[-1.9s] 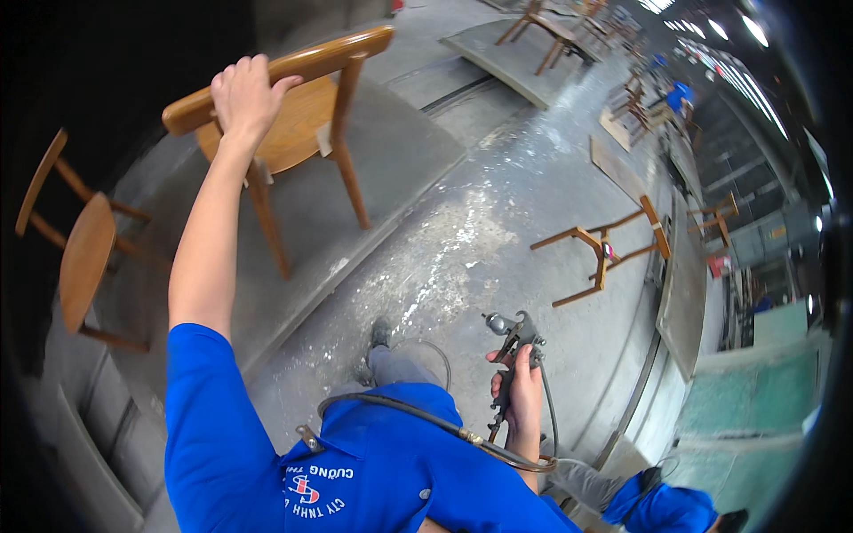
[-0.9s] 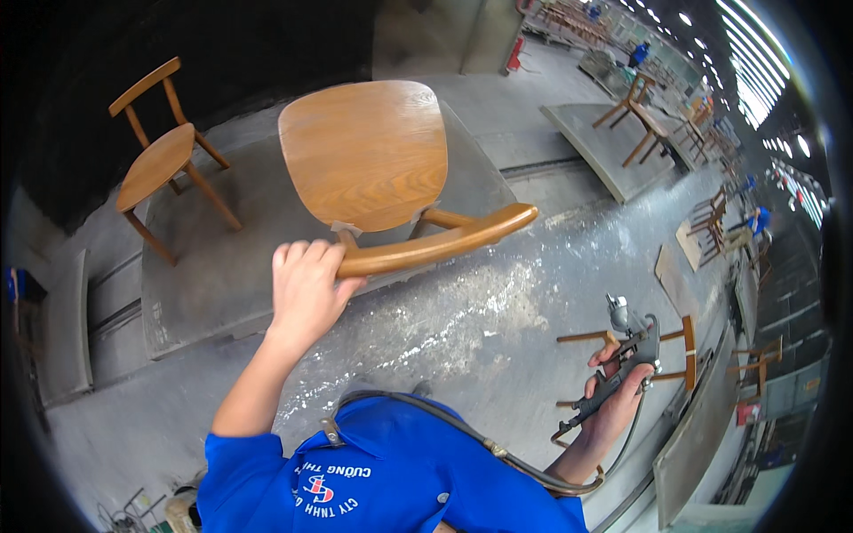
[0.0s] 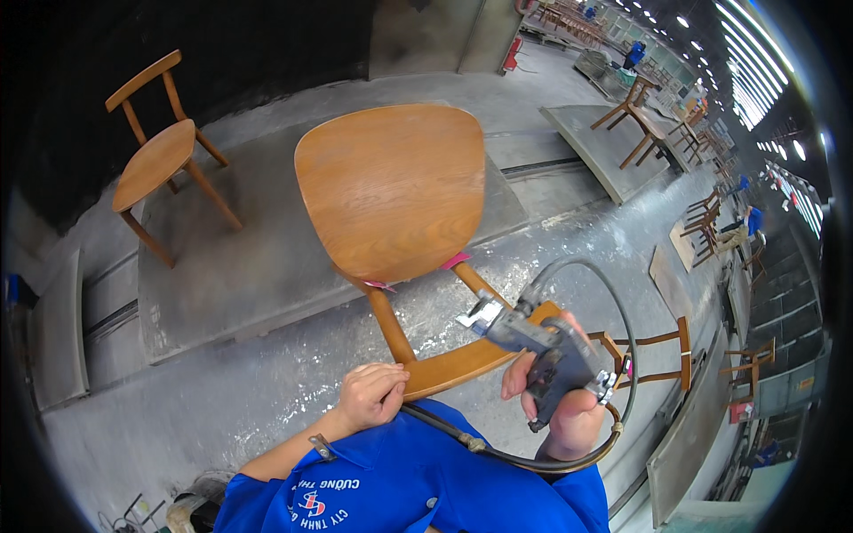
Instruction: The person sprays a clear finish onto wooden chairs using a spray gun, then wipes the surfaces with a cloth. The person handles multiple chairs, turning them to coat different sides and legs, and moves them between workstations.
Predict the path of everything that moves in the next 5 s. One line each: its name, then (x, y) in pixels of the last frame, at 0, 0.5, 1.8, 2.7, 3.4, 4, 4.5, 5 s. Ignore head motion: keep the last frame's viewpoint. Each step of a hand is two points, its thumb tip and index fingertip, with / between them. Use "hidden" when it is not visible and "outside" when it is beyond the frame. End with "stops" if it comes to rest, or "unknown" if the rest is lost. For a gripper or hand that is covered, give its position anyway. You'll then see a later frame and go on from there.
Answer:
wooden chair: (397, 227) (397, 232) (393, 222) (353, 132) (367, 121) stops
metal spray gun with hose: (549, 349) (591, 368) (566, 409) (568, 304) (508, 225) (532, 197) (558, 201) (541, 197)
pink paper tags: (454, 261) (454, 261) (454, 261) (454, 261) (454, 261) (435, 107) (440, 104) (394, 189)
left hand: (402, 382)/(405, 377) (405, 382)/(410, 379) (422, 384)/(425, 379) (344, 86)/(345, 104) (338, 153)/(333, 147) (404, 129)/(401, 125) (412, 123)/(407, 122) (375, 223)/(364, 219)
right hand: (587, 404)/(554, 304) (605, 412)/(580, 350) (587, 455)/(557, 411) (582, 307)/(564, 303) (519, 223)/(500, 232) (541, 193)/(526, 194) (565, 198)/(555, 197) (551, 185)/(538, 198)

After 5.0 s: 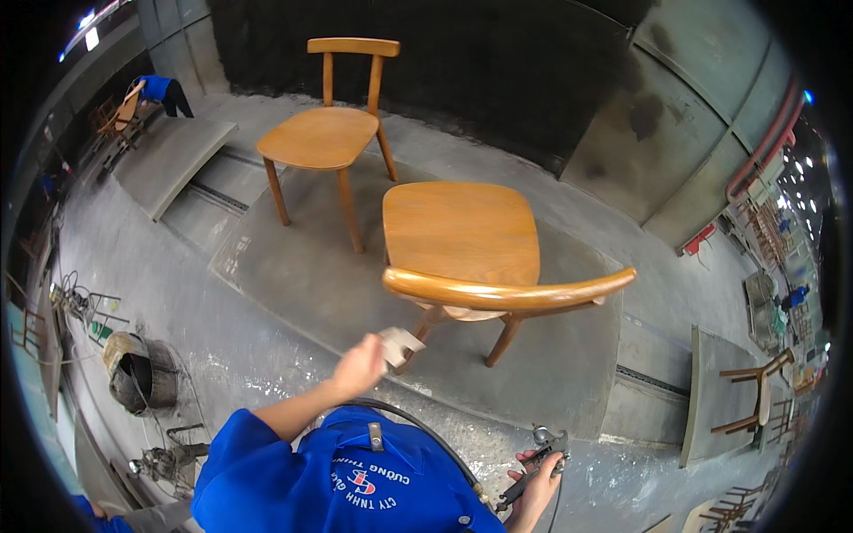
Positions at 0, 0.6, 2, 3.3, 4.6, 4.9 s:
wooden chair: (464, 260) (464, 260) (564, 361) (592, 250) hidden (606, 256)
metal spray gun with hose: (544, 453) (458, 442) outside (664, 468) (581, 522) (564, 510)
pink paper tags: (399, 346) (316, 133) hidden hidden hidden hidden
left hand: (380, 351)/(377, 340) (306, 149)/(311, 133) (538, 377)/(558, 362) (579, 114)/(575, 111) unknown
right hand: (562, 452)/(544, 449) (475, 441)/(464, 434) outside (672, 475)/(664, 463) outside/(578, 514) (582, 523)/(553, 513)

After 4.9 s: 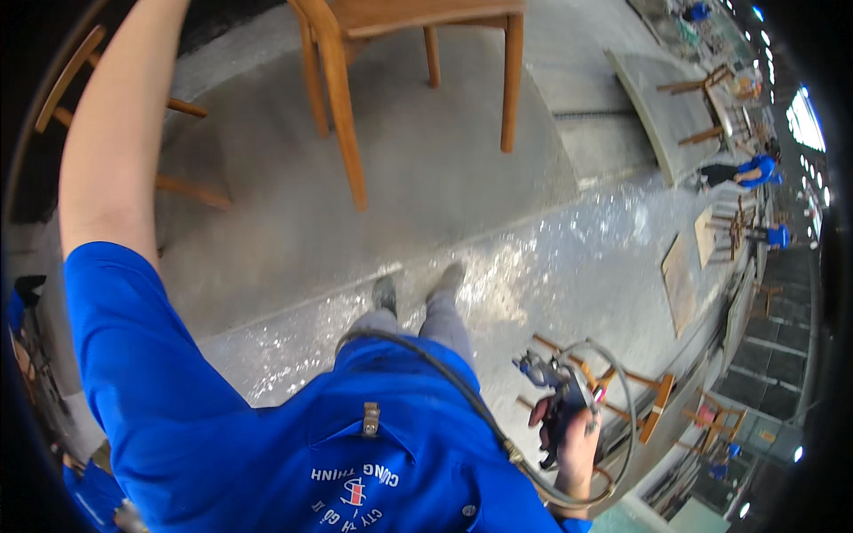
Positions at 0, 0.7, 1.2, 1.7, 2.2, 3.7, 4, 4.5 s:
wooden chair: (400, 20) (409, 4) (431, 11) (457, 23) (523, 53) (489, 67) stops
metal spray gun with hose: (560, 389) (649, 384) (651, 394) (605, 383) (645, 398) (665, 415) (616, 387) (643, 422)
right hand: (589, 413)/(552, 386) (670, 453)/(649, 349) (657, 439)/(633, 385) (628, 396)/(589, 379) (658, 421)/(635, 381) (674, 441)/(659, 398) (629, 399)/(606, 384) (640, 462)/(642, 402)

